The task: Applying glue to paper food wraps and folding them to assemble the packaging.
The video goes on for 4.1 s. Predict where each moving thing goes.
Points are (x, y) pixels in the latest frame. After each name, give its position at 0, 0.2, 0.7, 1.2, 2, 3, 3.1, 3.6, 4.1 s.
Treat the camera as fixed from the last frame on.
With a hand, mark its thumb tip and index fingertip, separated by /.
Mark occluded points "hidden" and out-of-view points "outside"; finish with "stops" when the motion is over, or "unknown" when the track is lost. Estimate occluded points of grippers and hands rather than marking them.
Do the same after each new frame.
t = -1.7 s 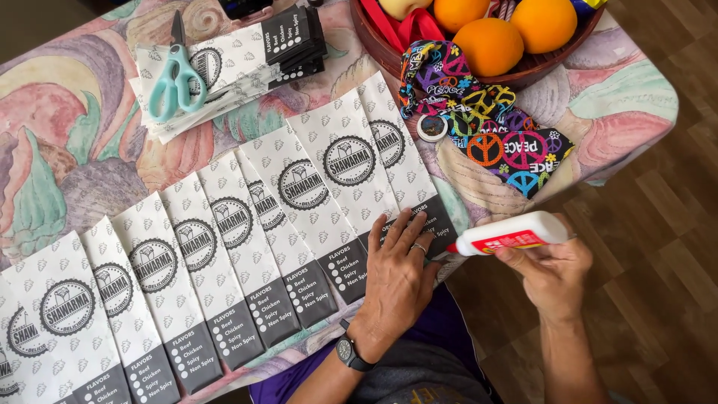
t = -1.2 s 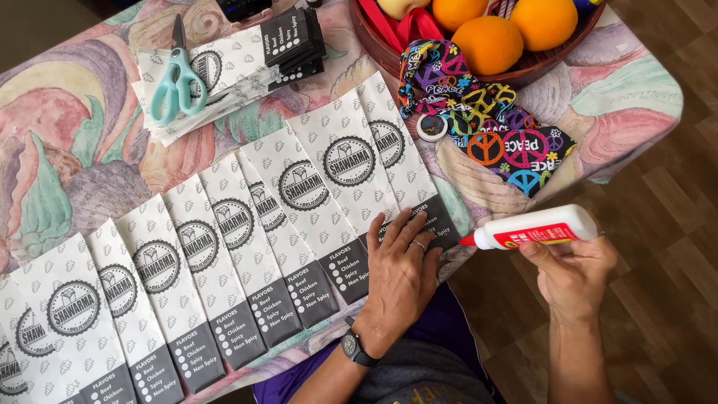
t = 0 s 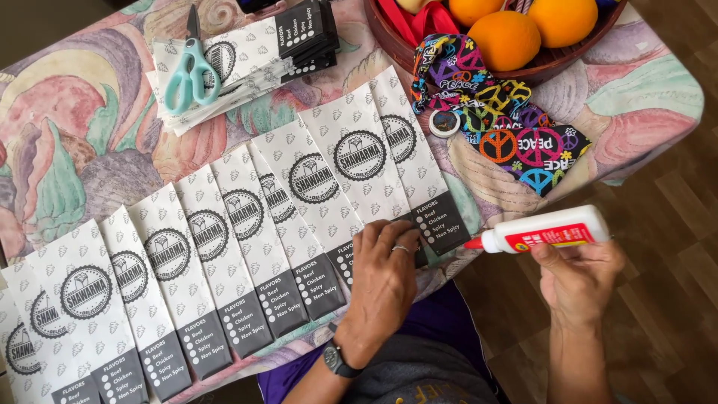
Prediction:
white glue bottle with red nozzle: (543, 232) (498, 241) (454, 255) (454, 255) (488, 245) (439, 260) (427, 264) (431, 261) (443, 257)
left hand: (405, 245)/(416, 231) (409, 264)/(409, 257) (410, 285)/(406, 253) (414, 278)/(407, 254) (383, 268)/(407, 253) (365, 292)/(359, 273) (366, 298)/(358, 273) (364, 302)/(357, 272) (365, 290)/(356, 277)
right hand: (538, 245)/(556, 230) (491, 257)/(506, 229) (447, 272)/(459, 244) (447, 272)/(458, 249) (478, 260)/(496, 241) (431, 277)/(443, 252) (418, 283)/(427, 260) (422, 279)/(429, 258) (438, 275)/(447, 247)

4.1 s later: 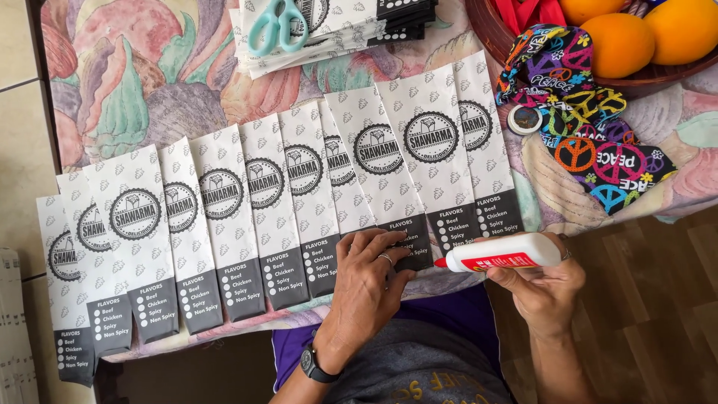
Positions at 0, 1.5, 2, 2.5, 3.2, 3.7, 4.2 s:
white glue bottle with red nozzle: (501, 254) (450, 261) (414, 267) (409, 270) (411, 271) (407, 268) (424, 260)
left hand: (414, 270)/(409, 255) (363, 277)/(367, 265) (362, 297)/(366, 265) (368, 292)/(364, 263) (342, 272)/(364, 266) (343, 277)/(365, 263) (311, 278)/(314, 270)
right hand: (492, 270)/(507, 245) (441, 280)/(454, 254) (404, 287)/(411, 258) (398, 291)/(405, 261) (403, 289)/(410, 266) (399, 287)/(408, 258) (420, 275)/(431, 253)

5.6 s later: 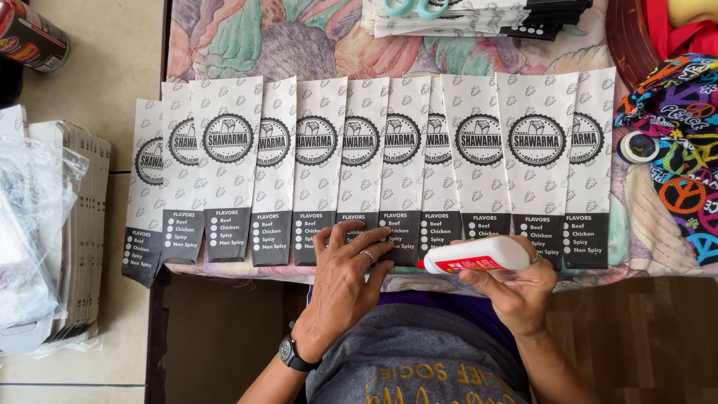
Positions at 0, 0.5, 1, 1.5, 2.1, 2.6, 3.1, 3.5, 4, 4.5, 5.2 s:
white glue bottle with red nozzle: (475, 257) (445, 256) (451, 254) (433, 253) (421, 252) (407, 252) (390, 249) (410, 253) (425, 252) (436, 247) (336, 242)
left hand: (391, 262)/(393, 245) (378, 253)/(393, 244) (369, 255)/(392, 252) (370, 253)/(392, 243) (349, 264)/(347, 254) (345, 277)/(345, 254) (348, 276)/(345, 254) (350, 262)/(348, 253) (326, 258)/(346, 247) (317, 254)/(339, 251) (308, 275)/(306, 247)
right hand: (465, 272)/(480, 251) (435, 272)/(448, 247) (439, 271)/(457, 249) (422, 271)/(435, 247) (411, 270)/(428, 247) (401, 270)/(414, 246) (382, 268)/(394, 245) (398, 272)/(413, 248) (416, 266)/(429, 250) (434, 264)/(448, 240) (331, 262)/(343, 237)

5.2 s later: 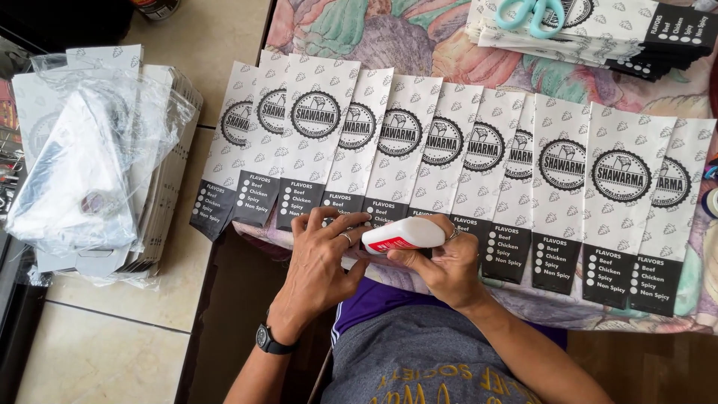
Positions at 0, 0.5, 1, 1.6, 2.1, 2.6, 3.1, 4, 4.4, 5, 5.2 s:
white glue bottle with red nozzle: (402, 236) (400, 234) (434, 244) (425, 243) (451, 242) (366, 226) (378, 226) (375, 225) (377, 227) (381, 215) (345, 207)
left hand: (365, 262)/(370, 234) (366, 263)/(369, 235) (368, 253)/(369, 236) (358, 245)/(370, 237) (332, 230)/(346, 226) (328, 258)/(335, 228) (327, 259)/(333, 227) (326, 245)/(332, 227) (322, 245)/(333, 227) (287, 219)/(292, 213) (291, 226)/(291, 214)
right hand: (394, 254)/(411, 232) (392, 251)/(409, 230) (426, 261)/(443, 240) (416, 258)/(431, 238) (448, 260)/(465, 240) (358, 244)/(372, 220) (372, 242)/(384, 222) (366, 242)/(381, 221) (369, 244)/(384, 223) (375, 233)/(389, 210) (334, 225)/(349, 202)

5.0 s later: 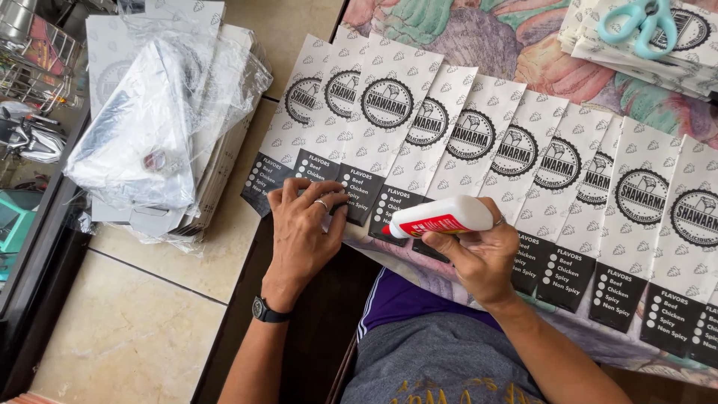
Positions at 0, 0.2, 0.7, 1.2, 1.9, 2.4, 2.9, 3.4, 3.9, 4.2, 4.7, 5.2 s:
white glue bottle with red nozzle: (439, 219) (403, 202) (381, 201) (363, 201) (382, 200) (357, 197) (344, 190) (375, 191) (318, 176) (310, 176) (296, 180) (288, 177)
left hand: (342, 207)/(348, 202) (345, 215)/(347, 203) (342, 225)/(346, 206) (335, 239)/(344, 206) (341, 226)/(346, 203) (336, 212)/(346, 201) (325, 204)/(343, 202) (302, 190)/(305, 184) (291, 181)/(291, 177) (297, 197)/(296, 178) (295, 207)/(296, 181) (285, 218)/(295, 179)
right hand: (430, 235)/(449, 214) (390, 221)/(410, 200) (390, 224)/(409, 203) (377, 224)/(393, 203) (398, 222)/(415, 201) (368, 221)/(386, 199) (359, 214)/(375, 192) (396, 213)/(413, 188) (350, 198)/(367, 173) (339, 201)/(355, 177) (329, 204)/(345, 180) (325, 201)/(339, 176)

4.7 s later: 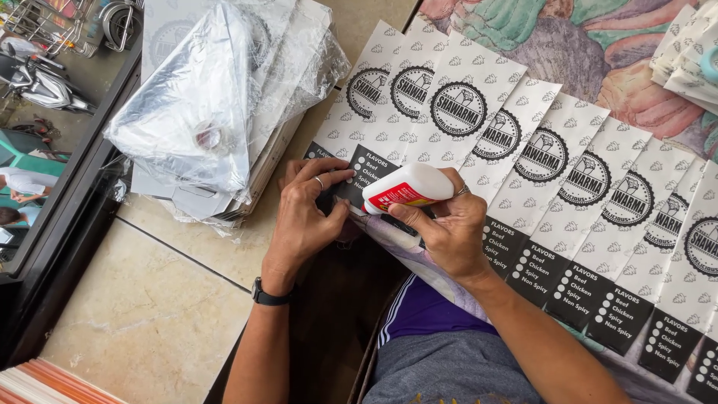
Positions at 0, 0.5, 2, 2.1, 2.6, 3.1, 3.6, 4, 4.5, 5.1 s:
white glue bottle with red nozzle: (406, 189) (398, 184) (391, 186) (398, 189) (485, 191) outside outside outside stops
left hand: (347, 203)/(353, 175) (337, 213)/(354, 174) (334, 202)/(353, 175) (334, 201)/(353, 174) (349, 214)/(360, 196) (333, 225)/(342, 200) (714, 346)/outside outside outside outside
right hand: (388, 206)/(410, 183) (386, 203)/(405, 179) (375, 202)/(396, 180) (382, 205)/(404, 183) (387, 212)/(411, 178) outside outside outside outside outside

